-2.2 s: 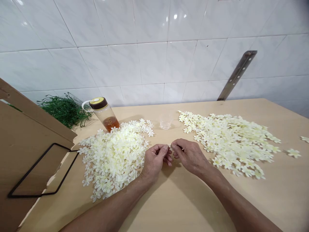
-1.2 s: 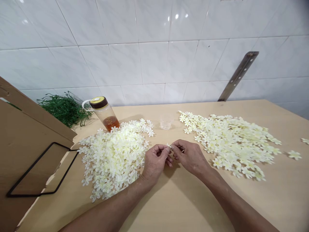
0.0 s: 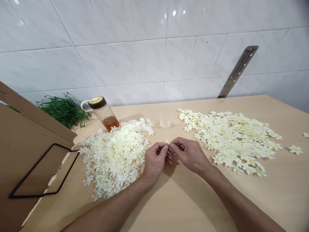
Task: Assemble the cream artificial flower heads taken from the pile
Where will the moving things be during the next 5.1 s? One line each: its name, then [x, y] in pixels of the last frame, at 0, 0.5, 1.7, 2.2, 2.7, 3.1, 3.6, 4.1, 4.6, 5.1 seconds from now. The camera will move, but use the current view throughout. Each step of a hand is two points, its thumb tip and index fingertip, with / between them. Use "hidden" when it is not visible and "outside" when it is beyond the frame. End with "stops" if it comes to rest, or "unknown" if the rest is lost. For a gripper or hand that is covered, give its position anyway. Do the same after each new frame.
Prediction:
left hand: [169, 146]/[170, 147] [170, 146]/[172, 149] [169, 147]/[170, 154] [169, 145]/[170, 152] [170, 145]/[170, 149] [170, 145]/[170, 149] [168, 143]/[169, 148] [171, 147]/[171, 151] stops
right hand: [173, 145]/[171, 149] [173, 146]/[171, 148] [174, 149]/[174, 157] [174, 147]/[171, 152] [175, 146]/[173, 151] [175, 147]/[175, 154] [174, 145]/[171, 149] [176, 147]/[177, 155] [175, 144]/[173, 149] [176, 146]/[175, 149]

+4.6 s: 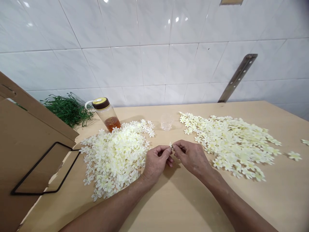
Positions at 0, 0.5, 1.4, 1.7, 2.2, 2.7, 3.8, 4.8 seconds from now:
cream fabric flower head: [171, 147] [171, 148] [172, 147] [171, 147] [170, 148] [169, 148] [171, 148] [174, 153]
right hand: [176, 147]/[174, 151] [177, 148]/[176, 151] [177, 147]/[176, 151] [176, 147]/[175, 148] [174, 147]/[172, 147] [174, 149]/[175, 153] [173, 146]/[176, 153] [173, 154]/[179, 159]

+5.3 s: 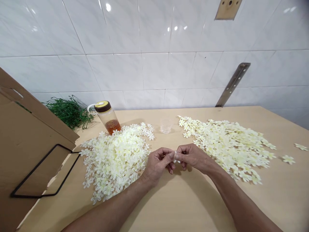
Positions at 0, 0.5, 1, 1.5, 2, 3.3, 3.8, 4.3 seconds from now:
cream fabric flower head: [176, 157] [178, 161] [179, 164] [179, 162] [175, 154] [179, 150] [174, 152] [167, 155]
left hand: [175, 154]/[175, 156] [179, 160]/[181, 156] [178, 158]/[176, 161] [175, 155]/[176, 160] [176, 157]/[170, 154] [166, 148]/[165, 147] [138, 143]/[147, 138] [167, 157]/[167, 154]
right hand: [174, 157]/[180, 162] [176, 162]/[182, 167] [180, 168]/[182, 168] [182, 164]/[184, 167] [177, 156]/[179, 161] [180, 151]/[182, 155] [175, 151]/[178, 156] [168, 157]/[168, 161]

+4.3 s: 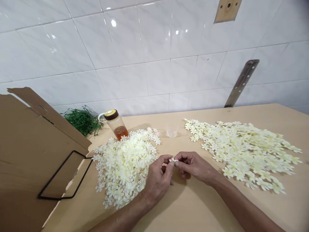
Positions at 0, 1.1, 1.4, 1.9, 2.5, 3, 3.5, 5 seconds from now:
left hand: [174, 162]/[174, 160] [167, 160]/[169, 165] [166, 159]/[168, 165] [167, 159]/[169, 165] [172, 164]/[174, 165] [173, 163]/[173, 167] [169, 163]/[171, 166] [167, 164]/[170, 161]

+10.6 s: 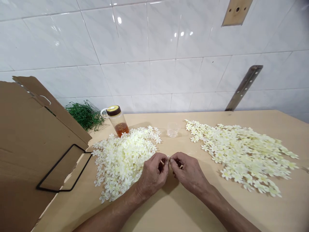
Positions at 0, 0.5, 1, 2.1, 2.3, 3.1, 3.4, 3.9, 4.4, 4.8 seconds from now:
left hand: [166, 164]/[168, 164] [164, 163]/[167, 160] [165, 164]/[168, 159] [163, 159]/[165, 160] [157, 153]/[159, 152] [166, 157]/[167, 153] [168, 159]/[168, 164] [168, 161]/[168, 167] [167, 160]/[167, 166] [167, 160]/[167, 165]
right hand: [174, 161]/[172, 165] [173, 162]/[170, 166] [173, 161]/[171, 165] [172, 164]/[173, 170] [172, 163]/[173, 170] [174, 155]/[173, 161] [172, 158]/[171, 164] [171, 161]/[171, 167] [174, 155]/[178, 166] [171, 159]/[173, 166]

